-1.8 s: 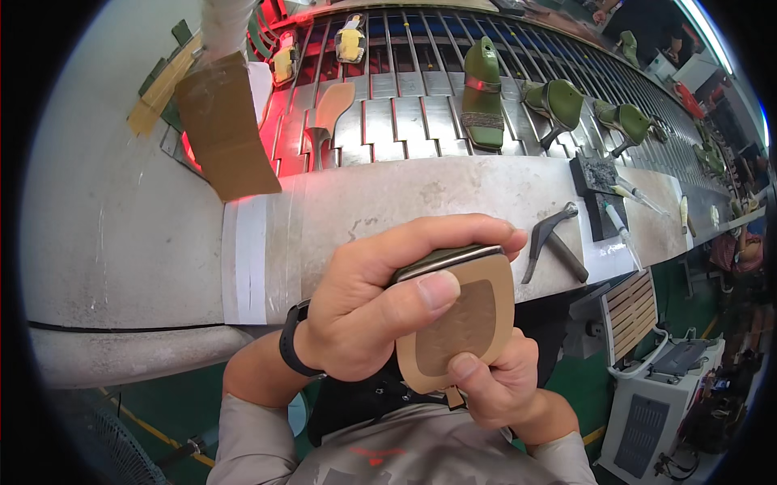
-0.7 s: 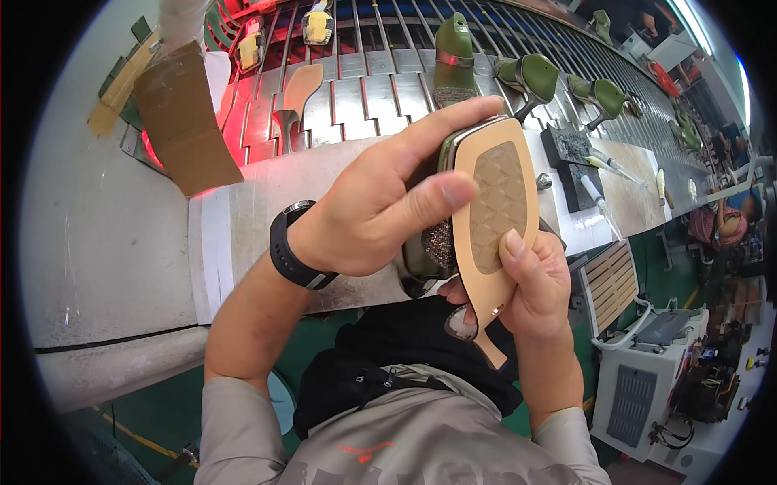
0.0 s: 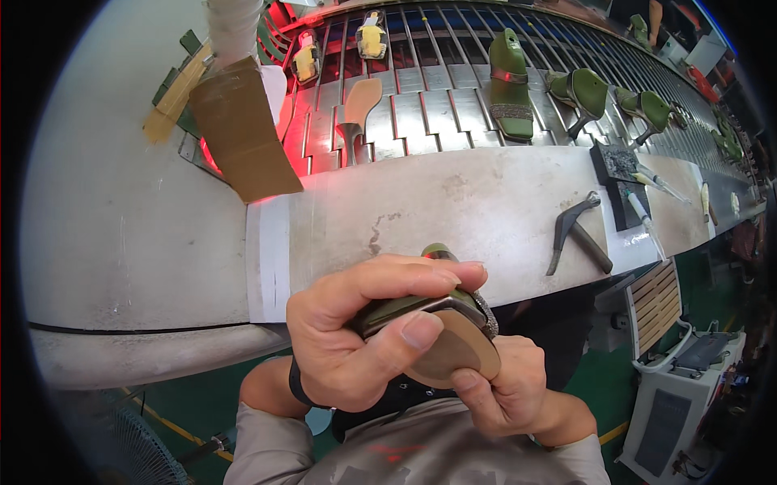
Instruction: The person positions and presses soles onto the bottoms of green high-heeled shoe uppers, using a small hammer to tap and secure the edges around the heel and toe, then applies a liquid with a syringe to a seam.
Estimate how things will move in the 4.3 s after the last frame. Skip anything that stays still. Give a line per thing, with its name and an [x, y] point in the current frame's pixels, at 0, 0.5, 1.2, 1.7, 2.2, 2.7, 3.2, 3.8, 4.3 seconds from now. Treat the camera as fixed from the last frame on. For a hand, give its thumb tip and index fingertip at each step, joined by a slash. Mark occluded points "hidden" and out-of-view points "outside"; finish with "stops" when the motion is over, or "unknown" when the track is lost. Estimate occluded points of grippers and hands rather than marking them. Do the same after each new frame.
green shoe upper with rhinestone strap: [425, 303] [432, 281] [454, 236] [432, 230] [502, 272] [447, 271] [447, 270] [450, 261] [453, 271]
tan sole with metallic heel: [452, 354] [393, 336] [512, 242] [472, 224] [496, 240] [484, 260] [481, 266] [471, 263] [481, 274]
left hand: [427, 326]/[451, 277] [422, 291]/[375, 257] [487, 92]/[502, 87] [462, 89]/[486, 82] [382, 173]/[435, 188] [447, 141]/[486, 180] [443, 160]/[491, 195] [436, 161]/[488, 200] [492, 184]/[494, 193]
right hand: [445, 373]/[446, 366] [418, 366]/[441, 365] [537, 237]/[495, 255] [479, 234]/[461, 245] [596, 251]/[578, 232] [468, 315]/[485, 260] [482, 283]/[517, 192] [487, 279]/[489, 231] [498, 235]/[500, 209]

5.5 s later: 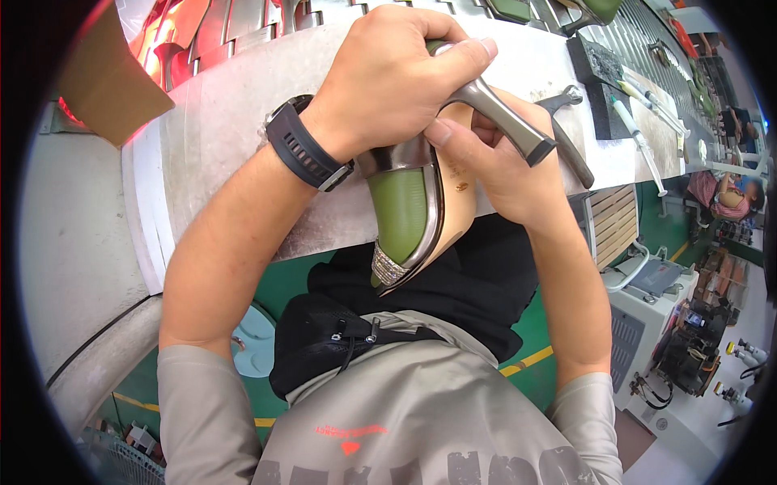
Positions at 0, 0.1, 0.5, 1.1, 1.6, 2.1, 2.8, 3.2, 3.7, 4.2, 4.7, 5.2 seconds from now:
green shoe upper with rhinestone strap: [398, 182] [399, 182] [401, 182] [397, 165] [384, 148] [382, 152] [402, 137] [409, 137] [408, 159] [419, 137] [430, 150] [431, 144]
tan sole with metallic heel: [459, 164] [459, 164] [457, 161] [454, 159] [366, 201] [361, 217] [390, 194] [389, 194] [385, 229] [423, 198] [439, 195] [443, 189]
left hand: [495, 48]/[470, 60] [497, 50]/[470, 61] [500, 48]/[472, 57] [428, 79]/[417, 29] [380, 241]/[348, 138] [388, 245]/[361, 160] [384, 232]/[394, 125] [387, 231]/[398, 131] [391, 240]/[406, 161] [417, 263]/[417, 153] [404, 200]/[425, 105] [408, 196]/[426, 100]
right hand: [426, 127]/[434, 120] [424, 131]/[434, 114] [425, 139]/[438, 100] [415, 108]/[425, 73] [388, 204]/[401, 116] [385, 193]/[408, 135] [407, 186]/[422, 105] [408, 185]/[424, 115] [417, 200]/[434, 144] [448, 185]/[458, 82] [461, 182]/[466, 94] [446, 178]/[471, 87]

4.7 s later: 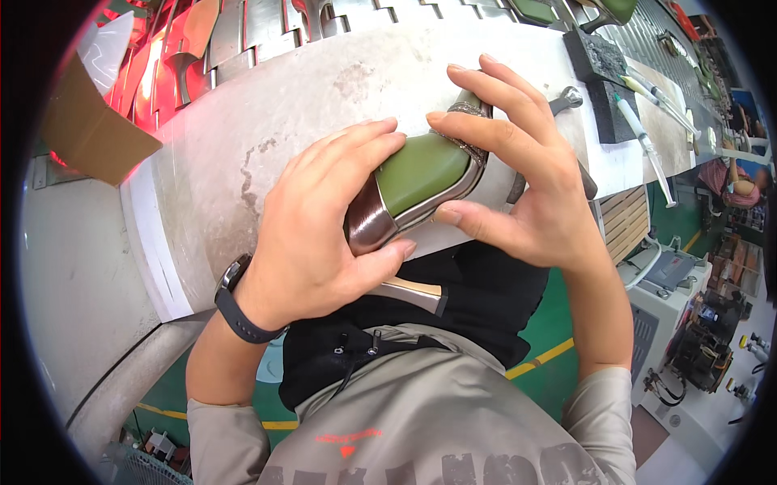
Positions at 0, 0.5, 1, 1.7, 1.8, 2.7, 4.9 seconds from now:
green shoe upper with rhinestone strap: [407, 182] [407, 176] [432, 171] [431, 159] [432, 161] [436, 171] [420, 154]
tan sole with metallic heel: [419, 230] [423, 223] [431, 220] [437, 217] [432, 224] [465, 182] [411, 256]
small cobbler's hammer: [561, 121] [561, 121] [561, 121] [548, 126] [545, 124] [596, 138] [480, 285]
left hand: [386, 233]/[399, 133] [390, 228]/[398, 127] [429, 213]/[452, 100] [464, 186]/[434, 105] [468, 178]/[441, 106] [444, 198]/[441, 102] [419, 137]/[426, 107]
right hand: [442, 213]/[440, 117] [427, 210]/[445, 109] [478, 204]/[476, 184] [555, 147]/[556, 101] [552, 149]/[551, 102] [541, 190]/[524, 146] [450, 273]/[465, 226]

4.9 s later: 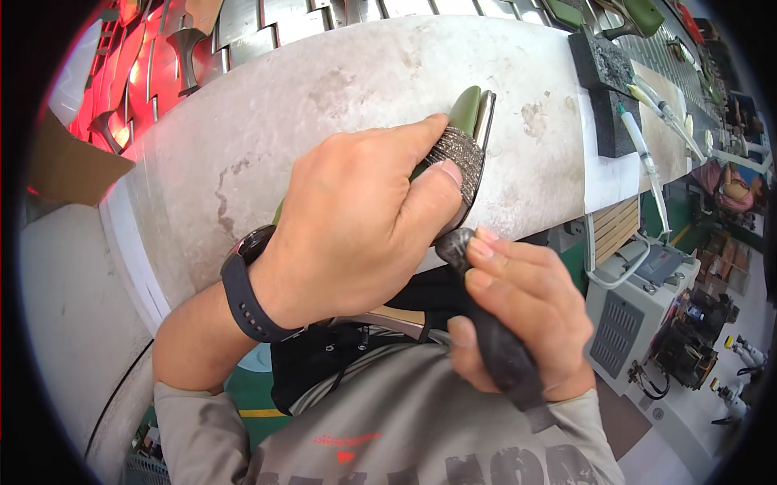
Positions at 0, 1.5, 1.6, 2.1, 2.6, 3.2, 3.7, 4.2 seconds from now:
green shoe upper with rhinestone strap: [431, 176] [420, 207] [417, 205] [411, 212] [376, 204] [410, 184] [481, 243] [453, 305]
tan sole with metallic heel: [419, 285] [395, 271] [401, 260] [385, 277] [397, 234] [412, 222] [549, 261] [570, 325]
small cobbler's hammer: [495, 333] [427, 365] [427, 373] [438, 363] [569, 208] [582, 210] [610, 255] [683, 482]
left hand: [433, 161]/[437, 121] [406, 177]/[405, 150] [402, 173]/[399, 151] [401, 175]/[399, 152] [392, 143]/[389, 135] [447, 219]/[419, 110] [549, 292]/[659, 60] [533, 288]/[670, 258]
right hand: [458, 301]/[479, 264] [401, 329]/[402, 307] [396, 328]/[396, 312] [404, 326]/[418, 306] [547, 186]/[535, 168] [554, 175]/[551, 159] [579, 210]/[579, 181] outside/[689, 389]

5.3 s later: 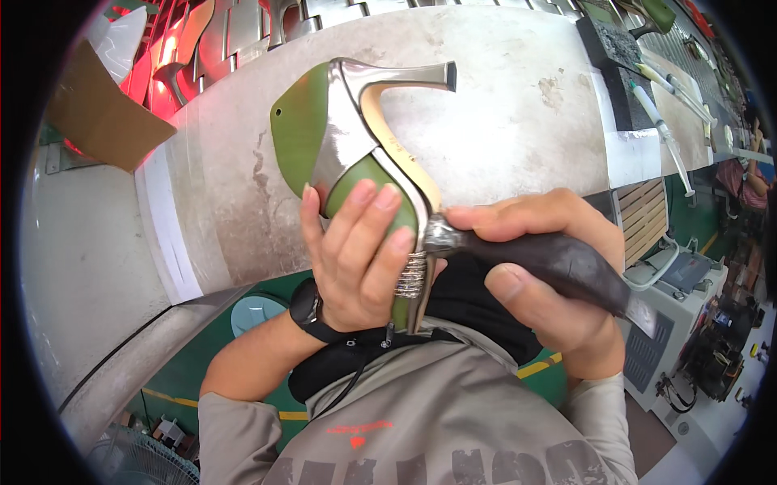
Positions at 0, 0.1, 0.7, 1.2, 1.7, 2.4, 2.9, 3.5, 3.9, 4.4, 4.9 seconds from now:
green shoe upper with rhinestone strap: [350, 176] [347, 174] [356, 166] [353, 176] [357, 191] [360, 187] [358, 173] [511, 17] outside outside outside
tan sole with metallic heel: [398, 152] [397, 150] [404, 143] [406, 163] [415, 168] [410, 160] [408, 154] [521, 103] [529, 11] outside outside
small cobbler's hammer: [546, 261] [544, 261] [476, 392] [558, 242] [504, 138] [502, 98] [550, 132] [560, 116] [564, 108] stops
left hand: [432, 253]/[407, 224] [411, 250]/[402, 226] [441, 247]/[409, 210] [413, 259]/[415, 245] [432, 273]/[432, 264] [426, 259]/[426, 250] [427, 268]/[410, 240] [174, 75]/[240, 42] unknown
right hand: [493, 284]/[492, 227] [485, 287]/[485, 231] [429, 376]/[421, 350] [501, 255]/[494, 209] [435, 136]/[440, 129] [423, 127]/[415, 119] [475, 148]/[457, 120] [655, 75]/[577, 27] outside outside [518, 3]/outside

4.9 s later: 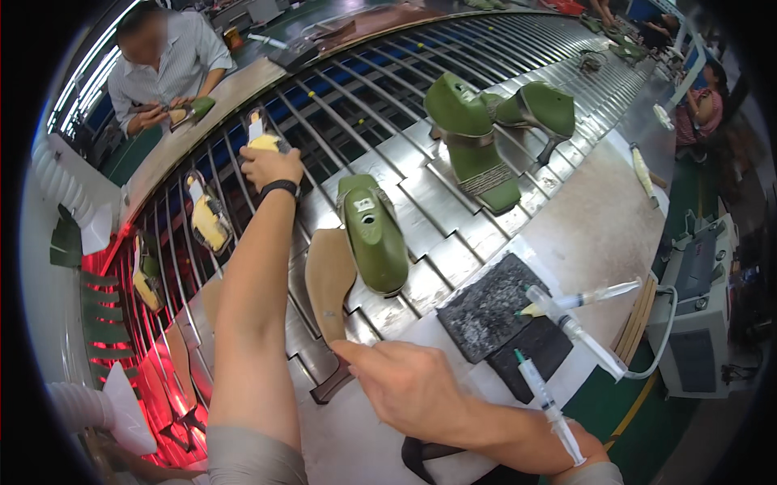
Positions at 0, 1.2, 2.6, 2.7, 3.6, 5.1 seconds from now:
tan sole with metallic heel: [330, 303] [343, 449] outside outside outside outside
green shoe upper with rhinestone strap: [263, 143] outside outside outside outside hidden
left hand: [295, 149]/[239, 148] outside outside outside outside unknown
right hand: [362, 363]/[352, 346] outside/[349, 470] outside outside outside outside

